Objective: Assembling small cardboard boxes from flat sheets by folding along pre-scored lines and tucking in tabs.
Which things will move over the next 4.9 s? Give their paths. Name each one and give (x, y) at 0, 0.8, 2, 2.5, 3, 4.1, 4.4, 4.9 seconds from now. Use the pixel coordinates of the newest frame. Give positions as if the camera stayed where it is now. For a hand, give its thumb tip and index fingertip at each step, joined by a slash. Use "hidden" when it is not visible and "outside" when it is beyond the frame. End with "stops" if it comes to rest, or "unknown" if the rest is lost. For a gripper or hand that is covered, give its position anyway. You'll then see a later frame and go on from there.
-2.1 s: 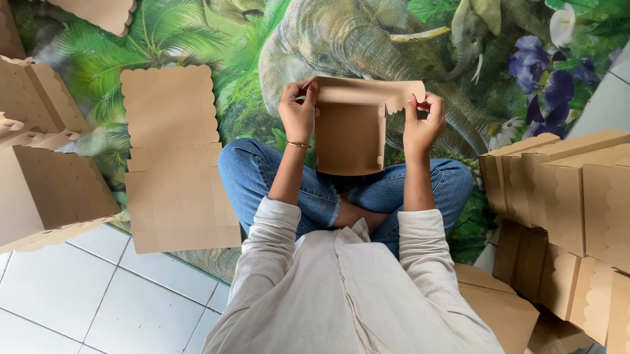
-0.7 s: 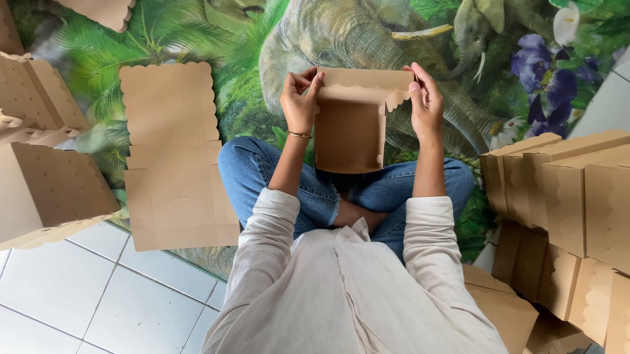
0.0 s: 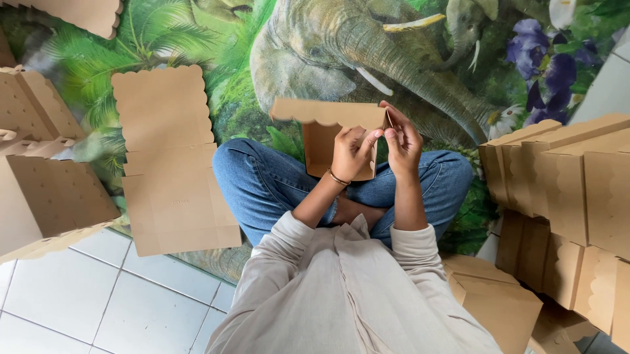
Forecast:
brown cardboard box with scalloped lid: (333, 133) (310, 153) (318, 181) stops
left hand: (375, 137)/(373, 130) (452, 144)/(438, 128) (390, 154)/(387, 146) (388, 143)/(388, 140) (379, 143)/(379, 142) (386, 141)/(381, 142) (383, 140)/(380, 142) (379, 140)/(379, 141)
right hand: (388, 130)/(388, 109) (454, 136)/(432, 152) (395, 147)/(390, 148) (393, 144)/(389, 147) (392, 144)/(386, 149) stops

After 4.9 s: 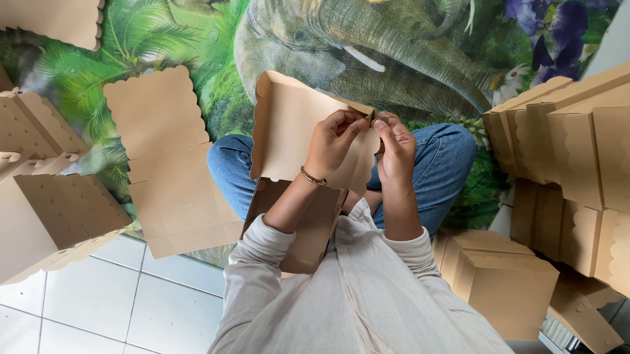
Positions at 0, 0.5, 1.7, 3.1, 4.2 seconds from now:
brown cardboard box with scalloped lid: (301, 169) (303, 169) (298, 171) (323, 162) (311, 169)
left hand: (362, 120)/(363, 120) (364, 119)/(365, 122) (367, 126)/(366, 125) (295, 103)/(273, 71) (282, 130)/(282, 119)
right hand: (378, 124)/(373, 132) (380, 122)/(375, 122) (377, 125)/(377, 125) (413, 87)/(418, 91) (305, 128)/(310, 123)

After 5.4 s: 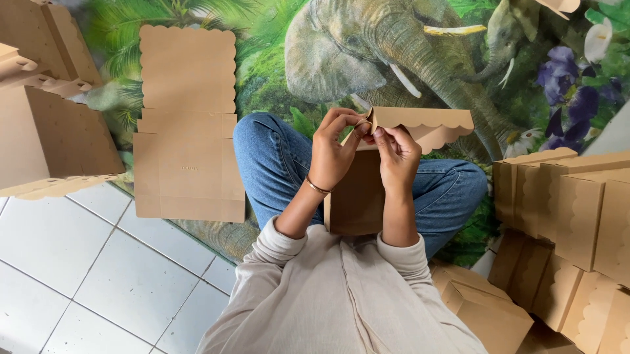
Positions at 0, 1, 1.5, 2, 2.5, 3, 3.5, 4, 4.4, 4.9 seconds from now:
brown cardboard box with scalloped lid: (369, 165) (367, 170) (366, 171) (367, 172) (370, 170) (378, 168) (387, 162) (399, 153) (399, 102) (393, 104)
left hand: (364, 125)/(363, 123) (364, 129)/(363, 131) (367, 130)/(367, 130) (370, 135)/(369, 135) (379, 141)/(373, 111) (367, 131)/(367, 105) (353, 109)/(364, 90) (377, 89)/(386, 78) (371, 59)/(385, 47) (342, 124)/(358, 96)
right hand: (378, 129)/(375, 129) (378, 138)/(380, 140) (383, 140)/(385, 139) (385, 148)/(387, 145) (377, 138)/(373, 129) (372, 131)/(366, 121) (414, 150)/(416, 147) (485, 128)/(486, 111) (464, 93)/(475, 64) (409, 153)/(418, 125)

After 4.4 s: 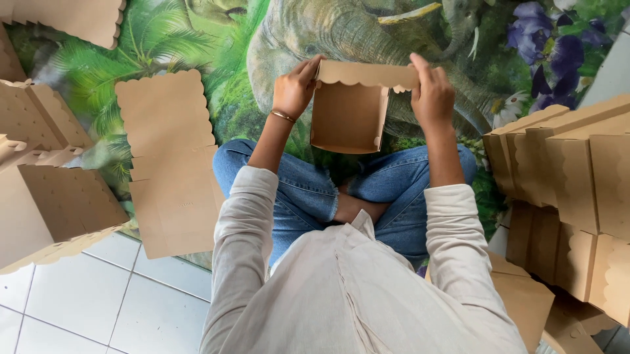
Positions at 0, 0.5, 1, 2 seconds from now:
left hand: (314, 72)/(323, 58) (305, 138)/(314, 108) (321, 125)/(310, 131) (315, 122)/(310, 103)
right hand: (415, 82)/(415, 53) (375, 152)/(378, 124) (373, 141)/(387, 128) (374, 137)/(383, 113)

